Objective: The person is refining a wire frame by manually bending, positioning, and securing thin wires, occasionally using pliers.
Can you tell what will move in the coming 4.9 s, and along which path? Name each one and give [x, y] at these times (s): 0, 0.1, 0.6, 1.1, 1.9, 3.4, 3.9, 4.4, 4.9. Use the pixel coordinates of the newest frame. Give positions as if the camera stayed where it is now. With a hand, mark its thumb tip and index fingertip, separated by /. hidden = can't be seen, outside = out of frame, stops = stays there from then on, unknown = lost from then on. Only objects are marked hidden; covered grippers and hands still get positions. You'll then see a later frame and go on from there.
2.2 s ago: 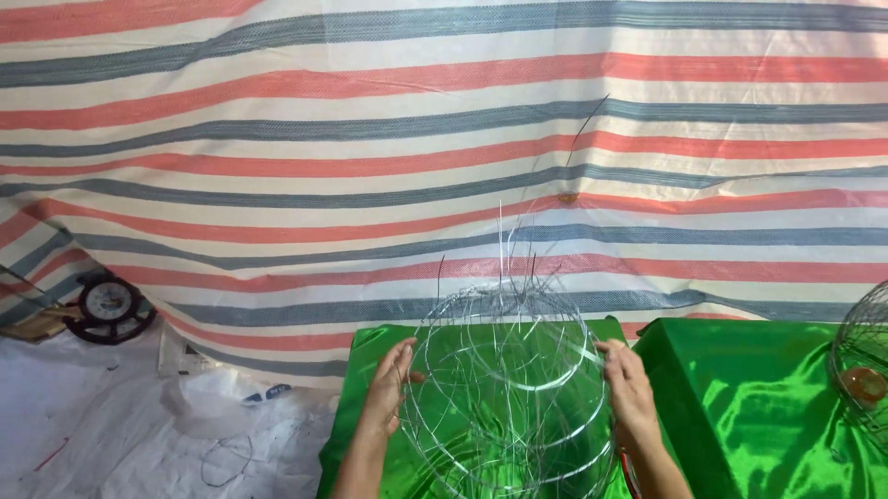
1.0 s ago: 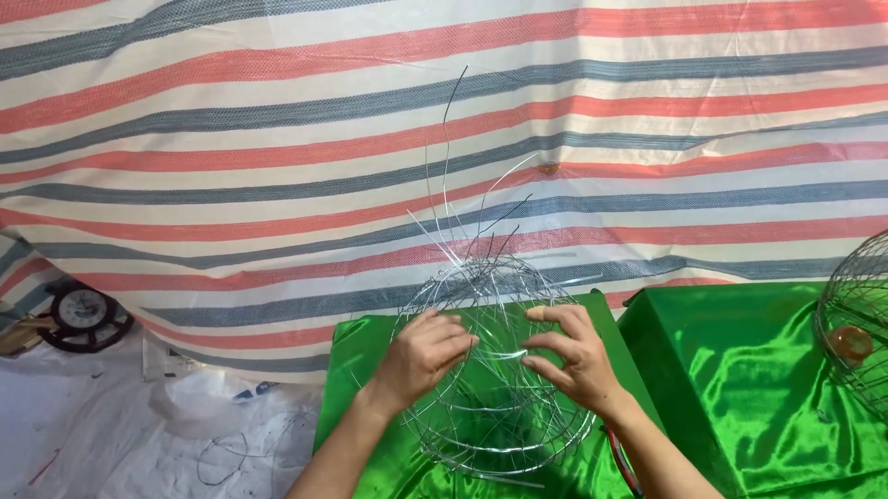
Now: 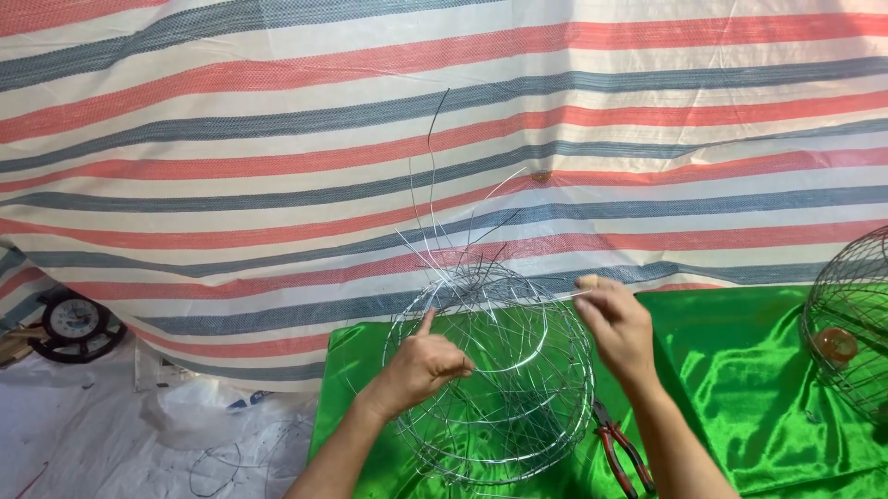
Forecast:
left hand: [476, 370]/[463, 384] [477, 371]/[465, 382] [476, 374]/[464, 386] [474, 368]/[470, 386] [441, 358]/[451, 345] [447, 353]/[420, 293] [448, 345]/[431, 303] [443, 336]/[432, 298] [472, 389]/[460, 345]
right hand: [579, 302]/[575, 299] [565, 276]/[558, 269] [489, 279]/[484, 262] [485, 285]/[477, 282] [561, 301]/[556, 276] [519, 267]/[515, 258] [500, 260]/[491, 258] [493, 265]/[483, 267] [499, 251]/[489, 262]

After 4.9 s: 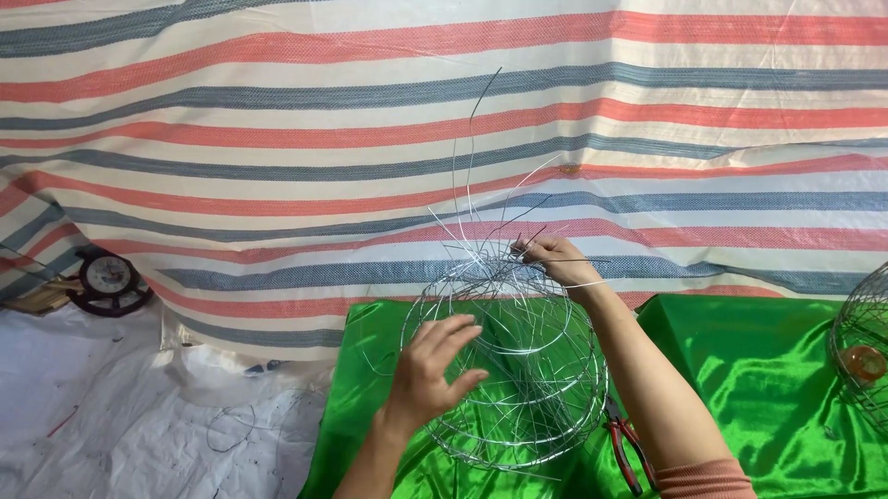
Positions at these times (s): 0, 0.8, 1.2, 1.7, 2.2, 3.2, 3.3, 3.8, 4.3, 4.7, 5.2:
left hand: [488, 372]/[478, 329] [484, 342]/[473, 346] [481, 354]/[469, 349] [486, 352]/[492, 323] [476, 370]/[489, 335] [476, 371]/[475, 353] [477, 366]/[472, 359] [480, 370]/[479, 357] [484, 366]/[474, 363] [507, 375]/[492, 359] [490, 361]/[479, 355]
right hand: [523, 242]/[511, 252] [497, 366]/[500, 367] [513, 335]/[474, 322] [499, 332]/[493, 334] [520, 351]/[502, 355] [534, 350]/[502, 323] [534, 352]/[501, 323] [470, 391]/[503, 331] [466, 378]/[464, 365] [523, 355]/[527, 342] [500, 354]/[513, 349]

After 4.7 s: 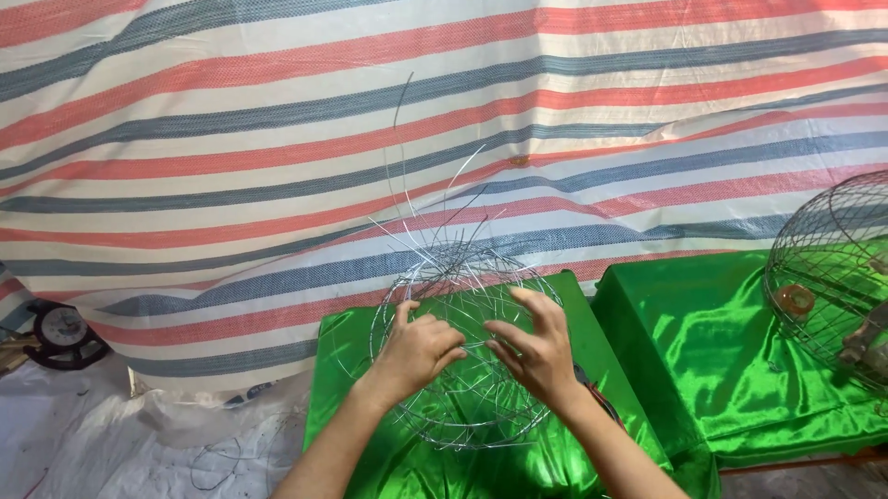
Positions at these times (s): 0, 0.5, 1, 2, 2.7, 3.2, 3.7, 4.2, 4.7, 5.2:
round silver wire frame with loose wire ends: [469, 345] [468, 343] [468, 341] [451, 368] [447, 364] [454, 346] [457, 345] [460, 346] stops
left hand: [472, 358]/[458, 346] [455, 347]/[445, 344] [400, 367]/[381, 350] [332, 282]/[333, 280] [405, 378]/[376, 352] [387, 310]/[384, 294] [404, 300]/[405, 281] [382, 323]/[366, 306] [447, 333]/[436, 307] [456, 316]/[457, 317]
right hand: [484, 337]/[487, 324] [464, 340]/[477, 334] [541, 277]/[538, 283] [529, 458]/[521, 434] [479, 284]/[474, 272] [505, 258]/[495, 245] [510, 300]/[506, 289] [509, 299]/[504, 289] [495, 313]/[505, 279] [473, 308]/[468, 314]

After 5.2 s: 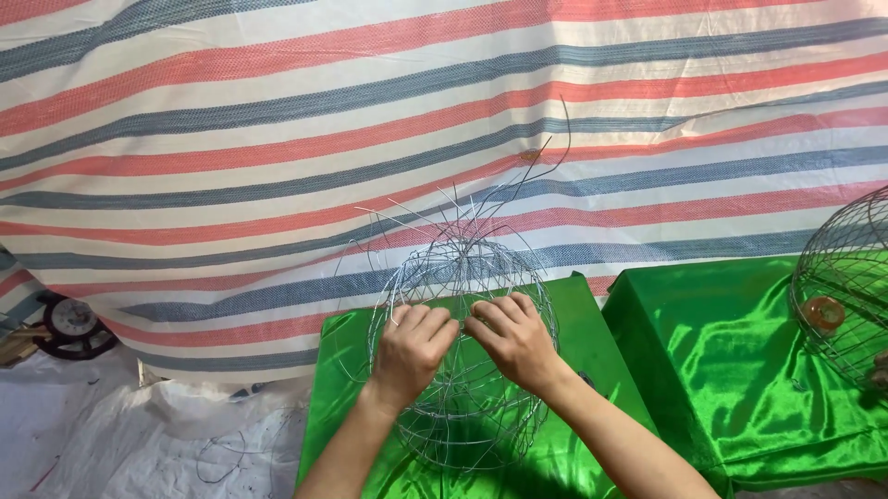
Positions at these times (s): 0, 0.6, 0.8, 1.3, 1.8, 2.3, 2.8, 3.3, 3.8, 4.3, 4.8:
round silver wire frame with loose wire ends: [463, 355] [464, 350] [463, 350] [461, 352] [460, 351] [458, 351] [445, 346] stops
left hand: [454, 325]/[456, 326] [464, 331]/[455, 326] [451, 327]/[453, 319] [449, 327]/[454, 307] [447, 330]/[450, 311] [449, 329]/[449, 310] [446, 341]/[433, 322] [432, 319]/[428, 309] [441, 344]/[449, 344] [462, 368]/[451, 327] [465, 351]/[445, 330]
right hand: [473, 317]/[467, 323] [472, 325]/[471, 323] [470, 339]/[472, 341] [457, 343]/[456, 346] [456, 350]/[456, 347] [460, 348]/[461, 338] [442, 297]/[436, 282] [443, 290]/[446, 288] [453, 289]/[446, 277] [464, 325]/[465, 320] [460, 314]/[446, 306]

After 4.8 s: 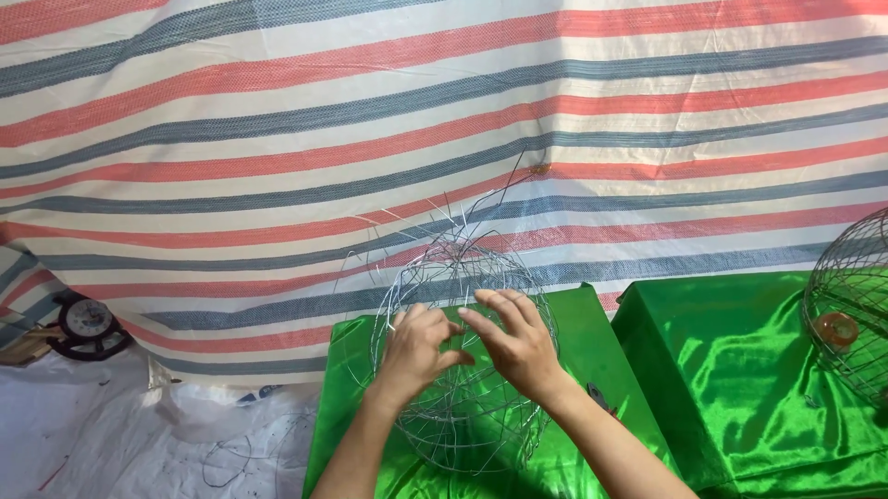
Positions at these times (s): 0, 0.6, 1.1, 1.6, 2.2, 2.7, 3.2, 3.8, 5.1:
left hand: [478, 359]/[458, 337] [479, 348]/[457, 341] [476, 343]/[452, 341] [475, 345]/[451, 343] [483, 356]/[455, 350] [484, 358]/[456, 352] [488, 359]/[459, 349] [461, 328]/[458, 310] [456, 328]/[462, 322]

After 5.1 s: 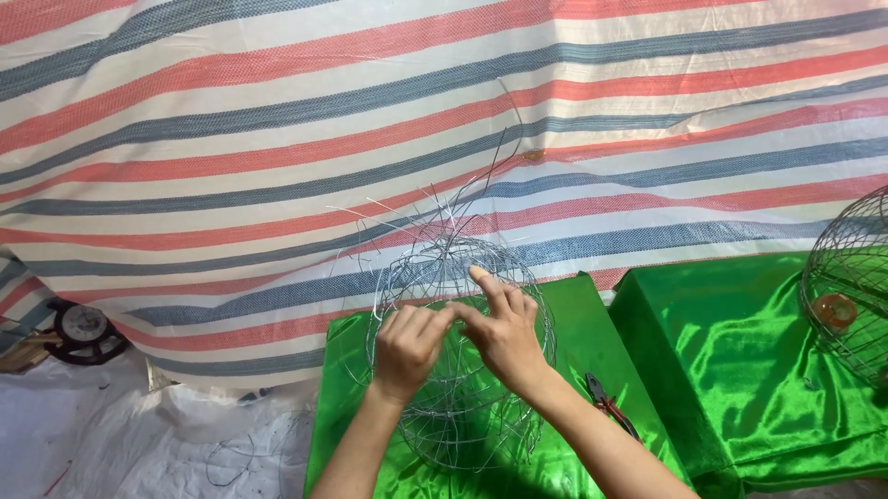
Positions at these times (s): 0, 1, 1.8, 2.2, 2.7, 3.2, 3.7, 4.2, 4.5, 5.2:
red and black pliers: [608, 406] [609, 406] [537, 339] [492, 320] [486, 321] [493, 319] [596, 348] [614, 424] [612, 424] [603, 421]
left hand: [446, 319]/[451, 312] [426, 323]/[419, 304] [442, 323]/[439, 310] [446, 317]/[443, 308] [448, 317]/[442, 305] [430, 310]/[434, 310] [431, 311]/[438, 304] [425, 315]/[421, 302] [427, 314]/[433, 298] [444, 316]/[434, 298]
right hand: [461, 327]/[456, 313] [612, 433]/[621, 436] [592, 368]/[555, 335] [543, 339]/[480, 316] [495, 333]/[522, 303] [544, 327]/[522, 290] [628, 384]/[623, 362] [612, 479]/[625, 443] [534, 397]/[531, 367] [454, 312]/[450, 302]

